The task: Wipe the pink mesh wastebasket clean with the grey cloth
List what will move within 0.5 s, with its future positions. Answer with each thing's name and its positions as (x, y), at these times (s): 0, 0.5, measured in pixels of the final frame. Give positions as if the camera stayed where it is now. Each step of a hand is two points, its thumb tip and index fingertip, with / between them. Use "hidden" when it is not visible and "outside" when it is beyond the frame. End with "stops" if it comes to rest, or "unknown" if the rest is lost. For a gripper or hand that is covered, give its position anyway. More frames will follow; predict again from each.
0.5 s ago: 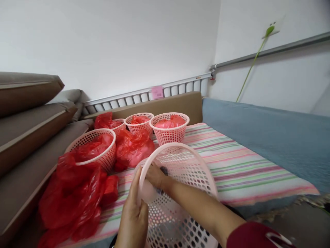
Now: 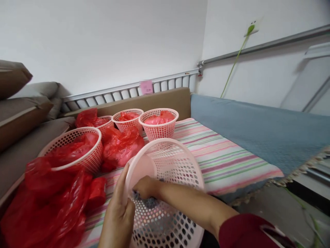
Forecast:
grey cloth: (148, 200) (142, 179)
right hand: (141, 197)/(138, 194) (139, 164)/(137, 159)

